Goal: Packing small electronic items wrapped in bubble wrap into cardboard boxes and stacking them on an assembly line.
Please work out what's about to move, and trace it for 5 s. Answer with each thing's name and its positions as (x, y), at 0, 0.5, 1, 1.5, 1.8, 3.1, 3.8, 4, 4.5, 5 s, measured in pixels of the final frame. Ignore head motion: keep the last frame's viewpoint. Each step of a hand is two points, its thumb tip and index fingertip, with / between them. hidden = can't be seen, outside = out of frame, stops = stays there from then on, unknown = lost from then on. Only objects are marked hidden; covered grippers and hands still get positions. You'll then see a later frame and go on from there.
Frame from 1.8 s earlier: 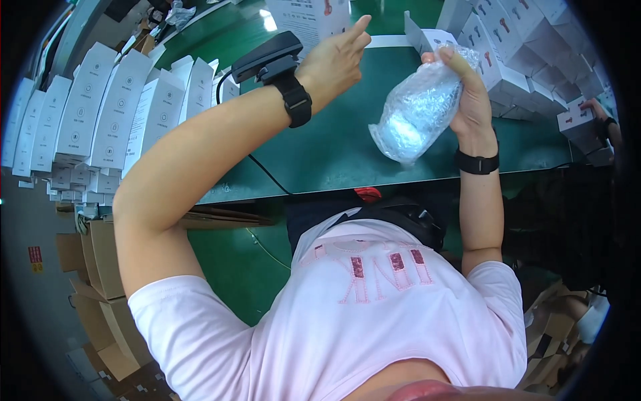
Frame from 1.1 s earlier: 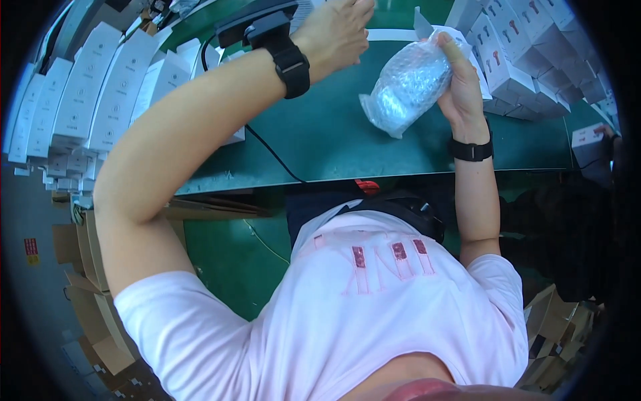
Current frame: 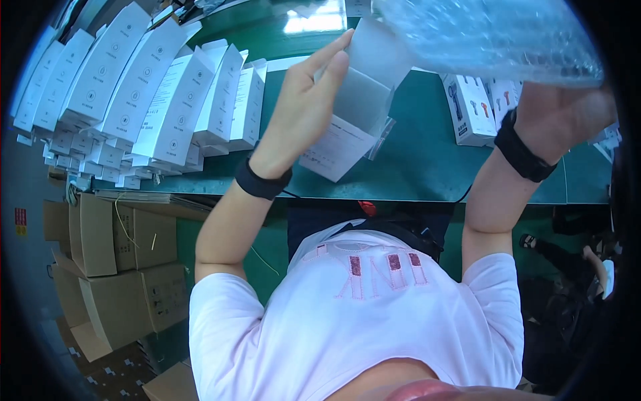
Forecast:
white product box: (346, 120) (336, 151) (313, 121) (243, 184) (252, 201) (399, 126) (392, 139) (389, 136) (387, 134) (357, 148)
bubble-wrapped blue handheld fan: (491, 40) (307, 86) (288, 119) (243, 169) (239, 195) (383, 124) hidden hidden hidden hidden
small clear accessory bag: (381, 140) (381, 140) (381, 140) (381, 140) (381, 140) (386, 161) hidden hidden hidden hidden
white product box: (358, 8) outside outside (299, 76) (293, 104) stops
left hand: (345, 53)/(354, 43) (293, 88)/(296, 58) (261, 129)/(244, 91) (215, 188)/(206, 127) (206, 214)/(208, 160) (387, 156)/(353, 82) (381, 175)/(386, 136) (378, 171)/(379, 129) (379, 172)/(354, 105) (360, 177)/(356, 154)

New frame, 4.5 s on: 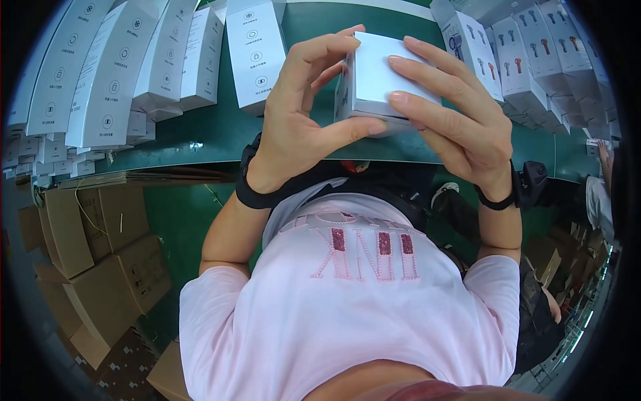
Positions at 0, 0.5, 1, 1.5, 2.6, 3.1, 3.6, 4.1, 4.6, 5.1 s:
white product box: (386, 82) (345, 98) (596, 194) (606, 152) hidden hidden hidden hidden hidden hidden
white product box: (256, 55) (256, 55) (256, 55) (256, 55) (256, 55) (256, 55) (256, 55) (256, 55) (256, 55) (277, 42)
bubble-wrapped blue handheld fan: hidden hidden outside outside (378, 59) (328, 11) (371, 24) (322, 84) (444, 96) (421, 89)
left hand: (379, 132)/(352, 43) (352, 136)/(350, 107) (329, 159)/(322, 94) (307, 141)/(313, 110) (241, 21)/(318, 8) (195, 30)/outside (273, 64)/(323, 43) (338, 143)/(235, 116) (391, 184)/(338, 63) (301, 38)/(256, 41)
right hand: (416, 121)/(395, 96) (380, 146)/(405, 70) (596, 196)/(608, 231) unknown

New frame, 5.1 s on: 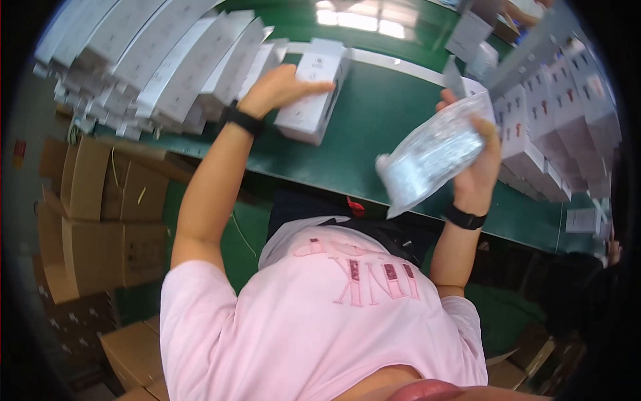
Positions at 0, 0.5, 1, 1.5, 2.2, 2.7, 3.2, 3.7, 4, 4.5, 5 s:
white product box: (314, 92) (338, 40) (367, 13) (396, 120) (366, 133) (290, 107) (308, 102) (308, 109) (314, 101) (305, 111) (310, 115)
bubble-wrapped blue handheld fan: (433, 155) (428, 192) (427, 181) (411, 170) (383, 150) (288, 115) (307, 96) (306, 93) (305, 90) (299, 102) hidden
small clear accessory bag: hidden hidden (358, 90) (358, 90) (358, 90) (372, 77) (294, 108) (301, 98) (302, 123) (308, 132) hidden
left hand: (332, 93)/(299, 87) (372, 76)/(402, 53) (380, 33)/(397, 19) (392, 165)/(371, 96) (380, 195)/(358, 91) (317, 145)/(290, 93) (332, 140)/(308, 89) (296, 103)/(302, 78) (288, 99)/(299, 74) (312, 151)/(273, 86) (314, 155)/(305, 108)
right hand: (475, 120)/(457, 94) (482, 148)/(467, 134) (484, 133)/(477, 127) unknown

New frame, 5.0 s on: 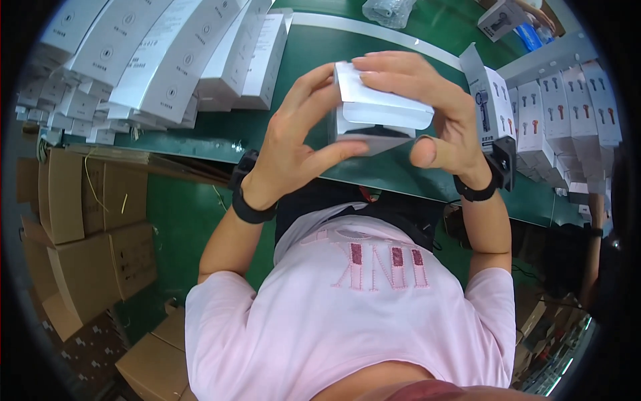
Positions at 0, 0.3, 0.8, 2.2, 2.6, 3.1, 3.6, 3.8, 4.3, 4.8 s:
white product box: (379, 110) (362, 107) (525, 236) hidden hidden hidden hidden hidden hidden hidden
white product box: (457, 19) (457, 19) (457, 19) (406, 74) hidden hidden hidden hidden hidden hidden
white product box: (502, 19) (502, 19) (502, 19) hidden outside outside hidden hidden hidden hidden
bubble-wrapped blue handheld fan: (389, 11) (389, 11) (389, 11) (389, 11) (389, 11) (389, 11) (389, 11) (389, 11) outside (406, 82)
left hand: (360, 149)/(355, 94) (358, 147)/(330, 69) (459, 47)/outside (402, 153)/(360, 62) unknown
right hand: (390, 149)/(371, 69) (378, 151)/(353, 113) (542, 255)/(565, 229) outside outside unknown

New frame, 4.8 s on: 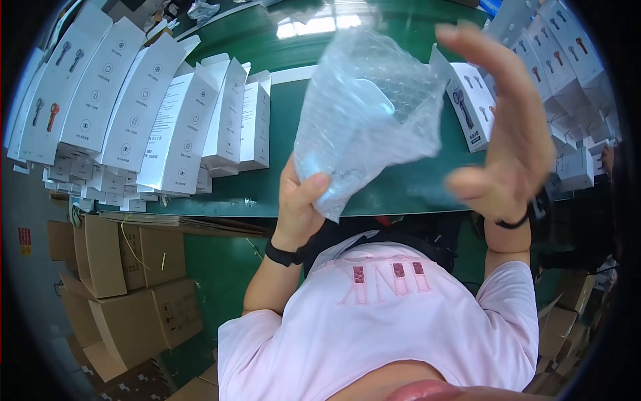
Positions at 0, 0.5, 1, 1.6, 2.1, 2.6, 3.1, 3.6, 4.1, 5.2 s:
bubble-wrapped blue handheld fan: (356, 120) (349, 143) (350, 130) outside outside outside outside hidden hidden hidden
bubble-wrapped blue handheld fan: hidden hidden (469, 27) (469, 27) (469, 27) outside (324, 141) (331, 138) (315, 175) outside
left hand: (327, 181)/(326, 136) (334, 179)/(303, 173) (338, 178)/(296, 136) (354, 211)/(336, 186) (351, 208)/(327, 183) (283, 176)/(291, 148) (306, 191)/(314, 145) (338, 185)/(300, 151) (308, 185)/(351, 171) (322, 207)/(308, 178)
right hand: (440, 171)/(473, 32) (387, 152)/(389, 98) (369, 146)/(366, 115) outside outside outside (460, 147)/(432, 91) (347, 187)/(309, 168) (320, 207)/(298, 183) outside

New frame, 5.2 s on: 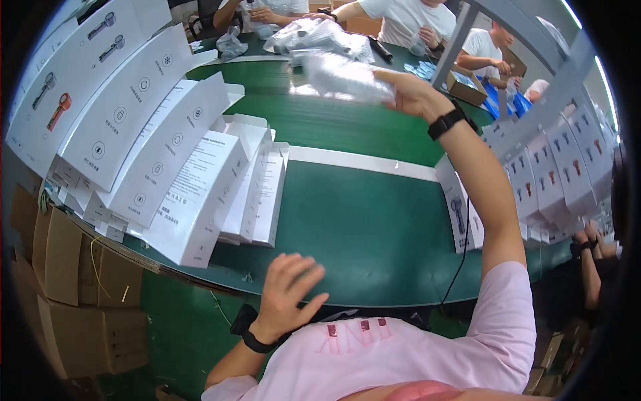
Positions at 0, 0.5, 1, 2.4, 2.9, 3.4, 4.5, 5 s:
bubble-wrapped blue handheld fan: (346, 78) (356, 33) hidden hidden hidden hidden hidden hidden
white product box: hidden (478, 115) (478, 115) (319, 226) (339, 214) (311, 211) (311, 211) hidden
bubble-wrapped blue handheld fan: hidden hidden hidden (487, 148) (481, 118) (395, 81) (344, 232) (329, 241)
left hand: (323, 295)/(315, 267) (322, 295)/(310, 281) (318, 290)/(300, 275) (311, 287)/(257, 234) (316, 270)/(312, 251) (332, 296)/(298, 224) (293, 303)/(326, 259) (301, 262)/(361, 274)
right hand: (376, 73)/(373, 82) (363, 53)/(361, 46) (387, 66)/(391, 66) (438, 11)/(411, 37) (455, 140)/(460, 133) (424, 105)/(421, 82) (403, 283)/(420, 255) (377, 282)/(377, 265)

